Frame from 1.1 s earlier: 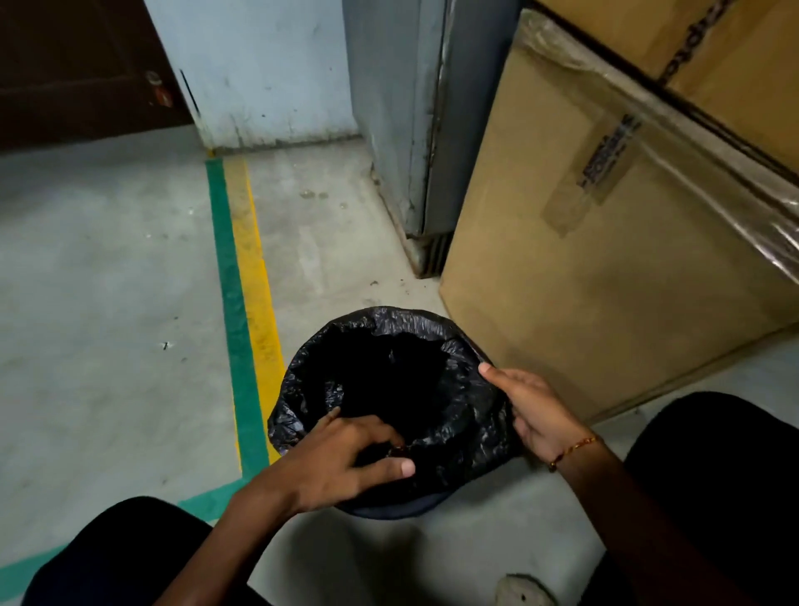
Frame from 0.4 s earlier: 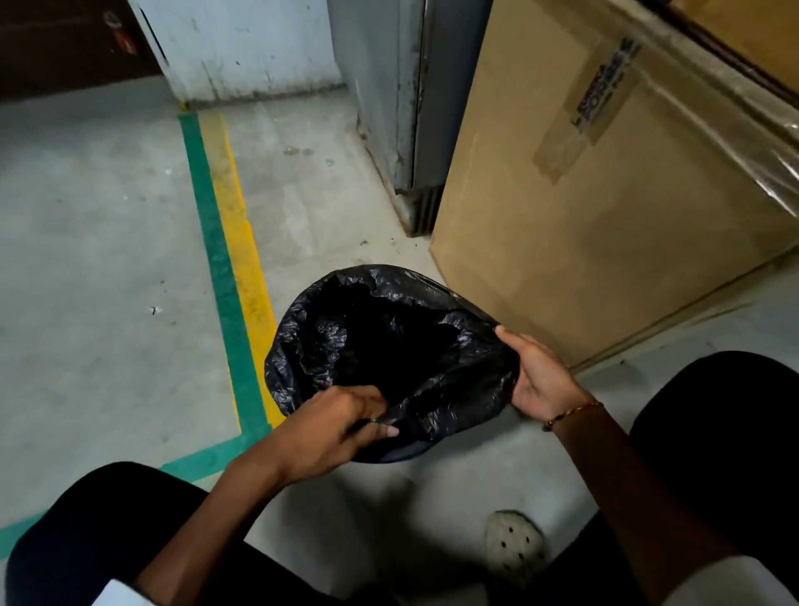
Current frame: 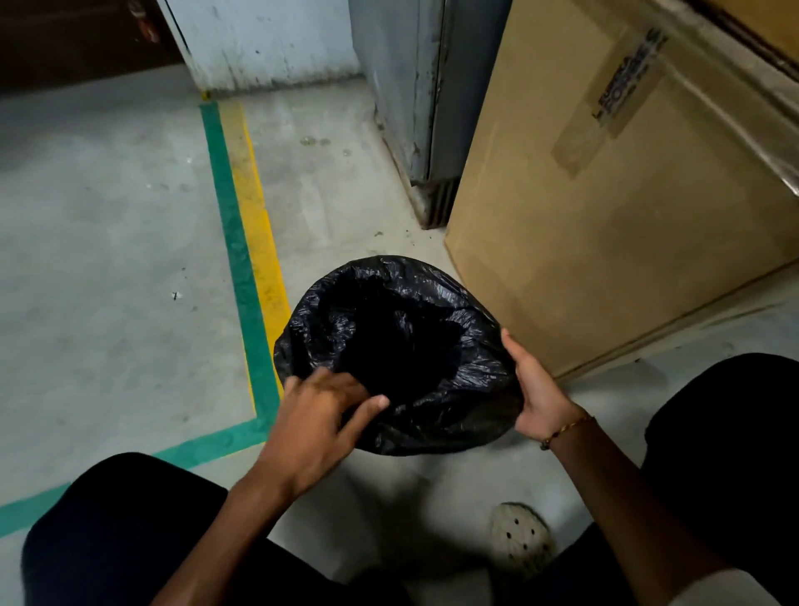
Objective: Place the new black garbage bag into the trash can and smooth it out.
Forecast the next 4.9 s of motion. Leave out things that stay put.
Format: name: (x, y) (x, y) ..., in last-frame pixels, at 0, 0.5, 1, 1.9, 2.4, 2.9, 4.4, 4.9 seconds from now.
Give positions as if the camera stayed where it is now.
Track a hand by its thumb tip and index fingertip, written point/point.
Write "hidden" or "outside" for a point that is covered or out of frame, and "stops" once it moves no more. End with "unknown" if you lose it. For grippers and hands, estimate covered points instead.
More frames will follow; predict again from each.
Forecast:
left hand: (384, 398)/(364, 414) (296, 378)/(291, 393) (244, 385)/(269, 404) (283, 354)/(287, 343) (248, 341)/(254, 338) (299, 321)/(277, 308) (386, 365)/(379, 354) (391, 370)/(382, 367)
right hand: (496, 329)/(463, 348) (481, 325)/(461, 337) (472, 341)/(457, 346) (470, 300)/(459, 303) (487, 271)/(486, 279) (447, 291)/(458, 278) (418, 410)/(424, 373) (410, 399)/(421, 377)

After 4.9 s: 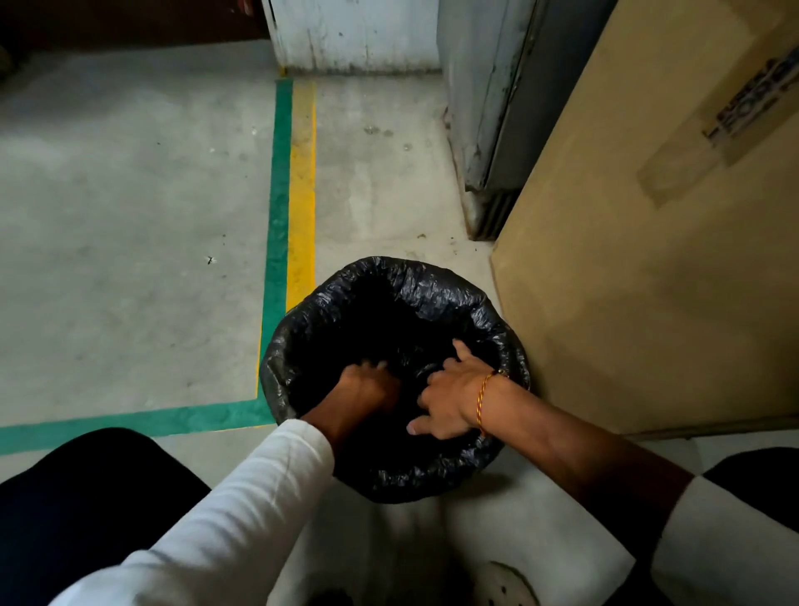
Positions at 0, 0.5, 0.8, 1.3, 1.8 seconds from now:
black garbage bag: (397, 375) (397, 374) (398, 377) (420, 380) (412, 387)
left hand: (399, 385)/(391, 378) (368, 418)/(367, 406) (393, 330)/(399, 317) (331, 297)/(347, 313) (308, 332)/(313, 332)
right hand: (411, 422)/(430, 399) (424, 425)/(434, 387) (408, 342)/(413, 335) (449, 286)/(465, 303) (453, 284)/(435, 263)

